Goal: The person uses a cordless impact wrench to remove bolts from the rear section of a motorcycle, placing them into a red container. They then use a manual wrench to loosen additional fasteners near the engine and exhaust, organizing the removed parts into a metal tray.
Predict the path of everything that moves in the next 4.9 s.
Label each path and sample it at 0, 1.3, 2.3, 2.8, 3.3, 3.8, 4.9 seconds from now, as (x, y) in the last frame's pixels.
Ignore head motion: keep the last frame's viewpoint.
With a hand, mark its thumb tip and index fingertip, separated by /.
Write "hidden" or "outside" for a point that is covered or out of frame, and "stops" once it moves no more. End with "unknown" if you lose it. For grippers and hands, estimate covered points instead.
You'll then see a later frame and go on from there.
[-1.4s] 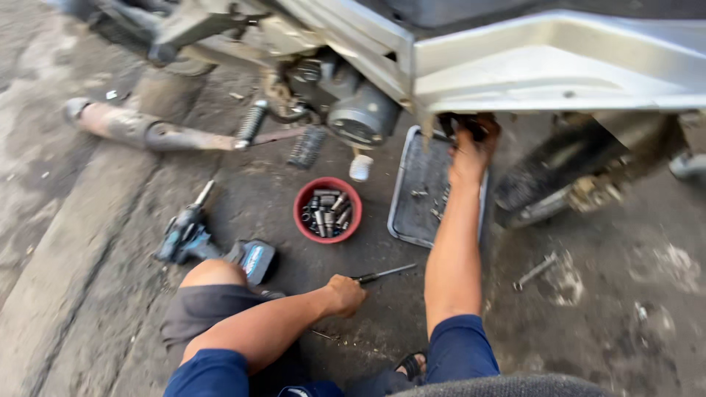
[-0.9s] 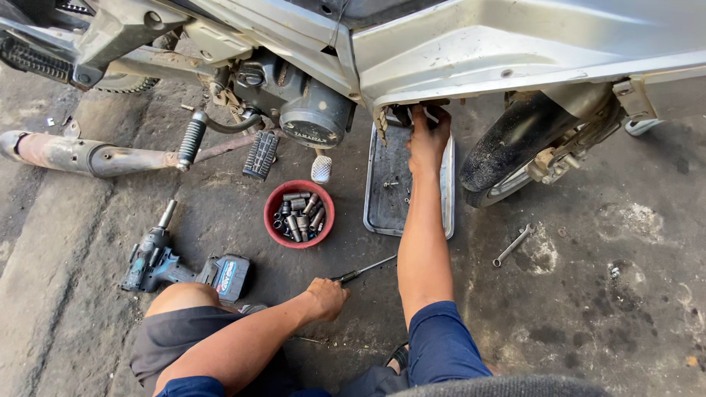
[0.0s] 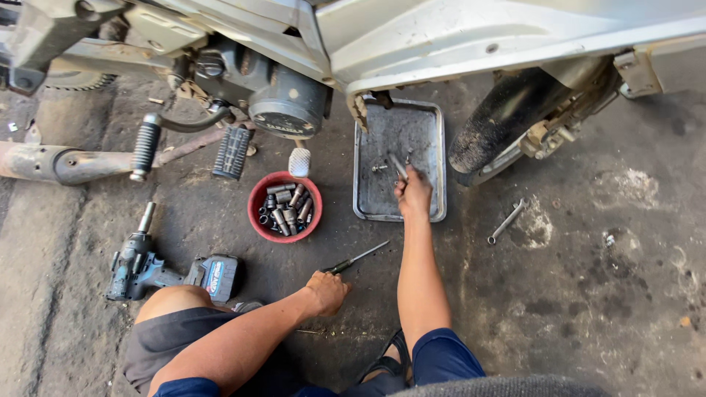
cordless impact wrench: (154, 272) (154, 272) (154, 272) (154, 272) (154, 272) (177, 276) (392, 241)
spark plug socket tube: (398, 167) (481, 251) stops
shiny deep socket: (147, 216) (147, 216) (147, 216) (147, 216) (147, 216) (154, 216) (265, 201)
left hand: (341, 298)/(341, 298) (342, 313)/(345, 311) (346, 326)/(351, 322) (345, 343)/(351, 326) (141, 238)/(137, 233) (166, 225)/(146, 228) (307, 203)/(297, 198)
right hand: (407, 169)/(405, 173) (380, 213)/(380, 217) (302, 244)/(305, 242) (320, 232)/(321, 231) (239, 269)/(242, 258) (162, 277)/(161, 247) (377, 246)/(378, 256)

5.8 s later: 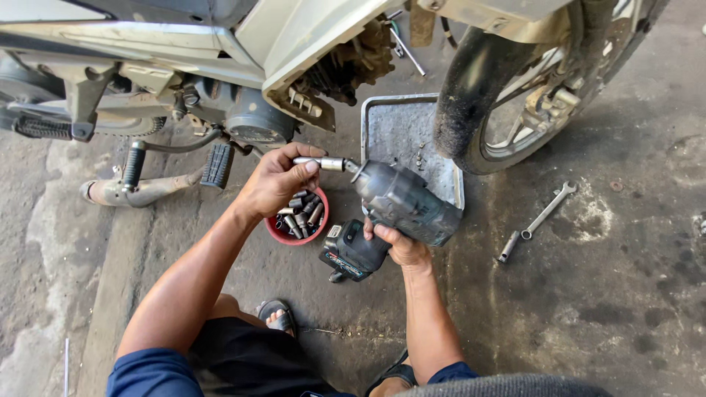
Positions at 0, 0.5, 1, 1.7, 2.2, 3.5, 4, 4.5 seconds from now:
cordless impact wrench: (392, 215) (400, 217) (379, 170) (362, 151) (359, 155) (372, 160) (391, 232) (431, 293)
long steel socket: (321, 163) (338, 170) (366, 98) (362, 86) (363, 90) hidden (371, 167) (396, 251)
left hand: (314, 170)/(320, 160) (344, 182)/(346, 175) (371, 106)/(375, 117) (373, 106)/(369, 105) (376, 112)/(370, 109) (369, 98)/(361, 98) (362, 78)/(351, 81) (371, 72)/(356, 77)
right hand: (379, 231)/(369, 221) (390, 240)/(381, 232) (371, 187)/(382, 183) (364, 160)/(368, 161) (350, 164)/(361, 161) (367, 175)/(371, 172) (378, 247)/(391, 224) (429, 296)/(422, 283)

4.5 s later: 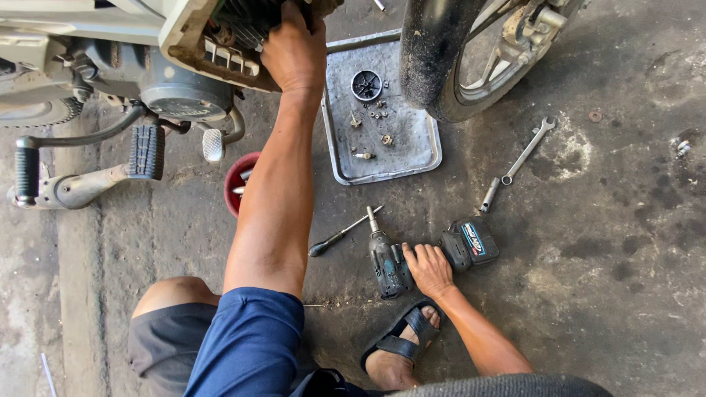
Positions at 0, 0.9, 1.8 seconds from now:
cordless impact wrench: (414, 260) (402, 256) (380, 260)
left hand: (314, 11)/(297, 21) (340, 135)/(339, 141) (294, 294)/(303, 271)
right hand: (412, 260)/(404, 247) (409, 280)/(406, 247) (339, 204)/(343, 184)

